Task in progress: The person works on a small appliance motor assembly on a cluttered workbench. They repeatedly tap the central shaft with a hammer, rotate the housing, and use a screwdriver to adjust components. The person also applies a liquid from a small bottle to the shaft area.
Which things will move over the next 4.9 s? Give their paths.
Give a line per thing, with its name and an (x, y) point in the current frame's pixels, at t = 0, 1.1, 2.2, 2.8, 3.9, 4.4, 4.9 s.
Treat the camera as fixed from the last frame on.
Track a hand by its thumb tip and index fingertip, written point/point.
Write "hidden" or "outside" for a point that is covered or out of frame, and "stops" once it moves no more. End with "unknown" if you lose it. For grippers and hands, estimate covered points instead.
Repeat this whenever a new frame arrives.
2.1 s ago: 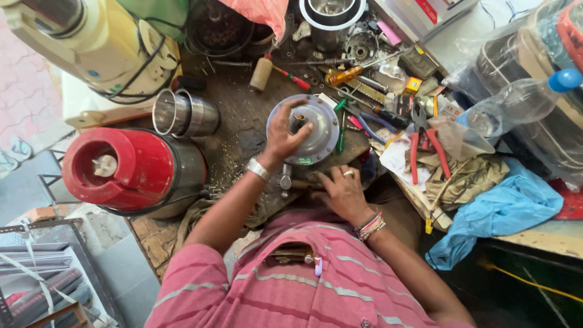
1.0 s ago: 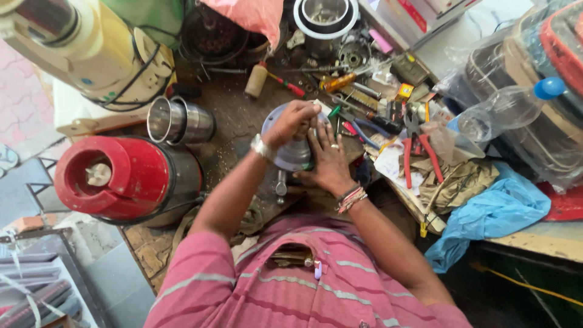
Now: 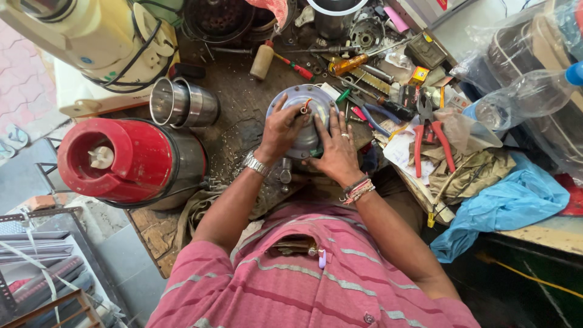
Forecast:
wooden-handled ball-peen hammer: (303, 179) (303, 179) (303, 179) (305, 180) (394, 122) (347, 184) (303, 177)
left hand: (306, 117)/(306, 106) (318, 108)/(313, 106) (326, 97)/(314, 114) (318, 124)/(311, 82) (310, 113)/(293, 89) (312, 115)/(294, 87) (311, 91)/(312, 98)
right hand: (304, 163)/(317, 113) (301, 163)/(317, 114) (298, 164)/(319, 114) (322, 185)/(326, 167) (373, 128)/(370, 134) (355, 199)/(356, 180) (296, 166)/(301, 138)

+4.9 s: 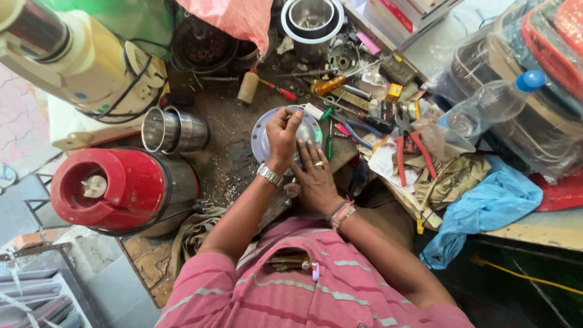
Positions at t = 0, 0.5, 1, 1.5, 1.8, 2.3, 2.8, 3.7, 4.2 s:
wooden-handled ball-peen hammer: (294, 192) (294, 192) (294, 192) (305, 202) (309, 202) (406, 151) (338, 183) (294, 193) (294, 193)
left hand: (298, 114)/(300, 120) (296, 115)/(296, 123) (294, 107)/(299, 125) (276, 126)/(273, 107) (294, 156)/(280, 113) (298, 141)/(280, 112) (297, 140)/(277, 114) (295, 107)/(299, 119) (287, 111)/(295, 121)
right hand: (288, 184)/(291, 158) (296, 175)/(291, 150) (300, 179)/(291, 154) (313, 209)/(320, 195) (319, 217)/(318, 199) (407, 155)/(388, 158) (336, 190)/(342, 187) (289, 178)/(291, 150) (291, 175)/(290, 145)

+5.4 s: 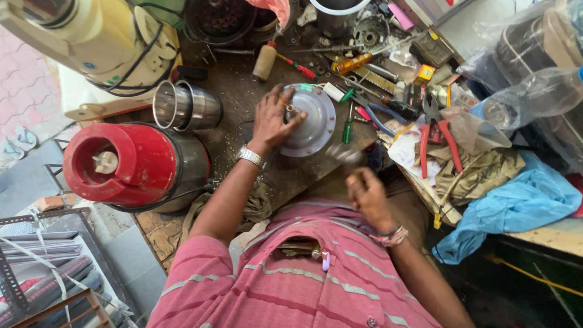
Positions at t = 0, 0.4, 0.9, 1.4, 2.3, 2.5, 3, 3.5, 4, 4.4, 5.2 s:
round grey fan motor: (300, 120) (300, 120) (301, 121) (307, 120) (314, 121) stops
wooden-handled ball-peen hammer: (354, 169) (354, 145) (350, 163) (310, 180) stops
left hand: (305, 117)/(293, 89) (303, 115)/(292, 90) (302, 110)/(289, 85) (317, 134)/(293, 90) (318, 141)/(300, 94) (314, 139)/(304, 91) (320, 140)/(308, 90) (321, 139)/(308, 89) (328, 120)/(316, 91) stops
right hand: (350, 178)/(349, 178) (354, 147)/(344, 159) (347, 166)/(343, 177) (331, 154)/(332, 152) (304, 91)/(295, 110) (308, 99)/(300, 106) (337, 98)/(321, 99) (343, 120)/(344, 109) (354, 98)/(354, 90) (369, 92)/(373, 82) (395, 104)/(411, 74)

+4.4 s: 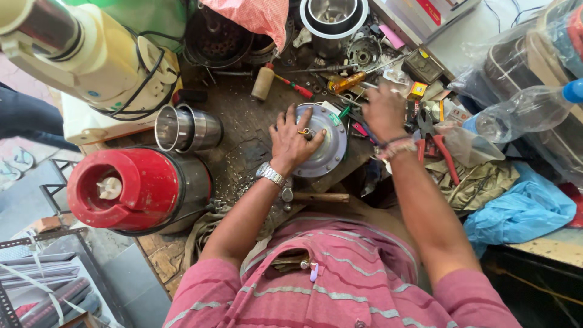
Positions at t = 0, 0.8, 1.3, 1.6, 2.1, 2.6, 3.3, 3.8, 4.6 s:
black-handled screwdriver: (388, 122) (382, 118) (372, 125) (371, 128) (366, 124) (360, 119) (348, 99) (355, 106) (370, 129)
right hand: (364, 106)/(368, 97) (391, 122)/(406, 94) (384, 128)/(387, 99) (390, 126)/(384, 117) (383, 121)/(377, 116) (365, 128)/(357, 121) (344, 77)/(346, 85) (367, 74)/(366, 84) (387, 94)/(384, 100)

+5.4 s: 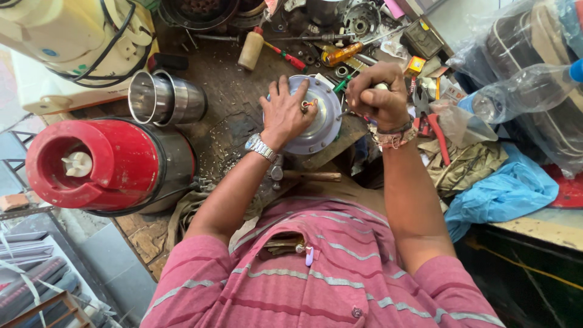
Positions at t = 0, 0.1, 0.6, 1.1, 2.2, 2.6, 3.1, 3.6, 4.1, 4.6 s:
black-handled screwdriver: (361, 102) (357, 103) (341, 106) (362, 99) (367, 89) (377, 108) (371, 113) (363, 107) (359, 121) (359, 123)
left hand: (314, 107)/(305, 81) (313, 107)/(305, 80) (314, 109)/(304, 81) (313, 110)/(304, 84) (313, 111)/(298, 86) (315, 114)/(279, 88) (310, 104)/(302, 79) (311, 103)/(300, 78) stops
right hand: (369, 96)/(359, 103) (365, 101)/(357, 107) (331, 107)/(332, 112) (368, 83)/(360, 93) (379, 59)/(375, 70) (393, 73)/(390, 83) (380, 83)/(377, 92) (374, 77)/(371, 80) (374, 115)/(368, 112) (372, 122)/(368, 122)

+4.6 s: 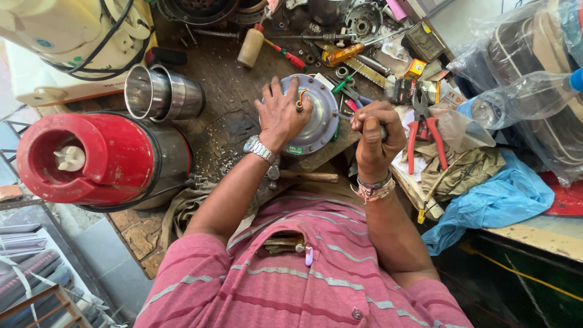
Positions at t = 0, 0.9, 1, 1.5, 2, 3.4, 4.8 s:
wooden-handled ball-peen hammer: (298, 175) (298, 175) (298, 175) (298, 175) (298, 175) hidden (300, 187)
black-handled screwdriver: (358, 121) (350, 87) (352, 89) (349, 86) (398, 107) stops
left hand: (307, 101)/(294, 76) (307, 106)/(289, 75) (307, 108)/(288, 75) (308, 105)/(293, 76) (311, 106)/(294, 77) (295, 98)/(301, 98) (316, 113)/(303, 77)
right hand: (371, 121)/(366, 121) (350, 70)/(345, 77) (359, 71)/(353, 76) (343, 60)/(354, 54) (402, 117)/(411, 108) (293, 150)/(308, 103) (318, 188)/(319, 178)

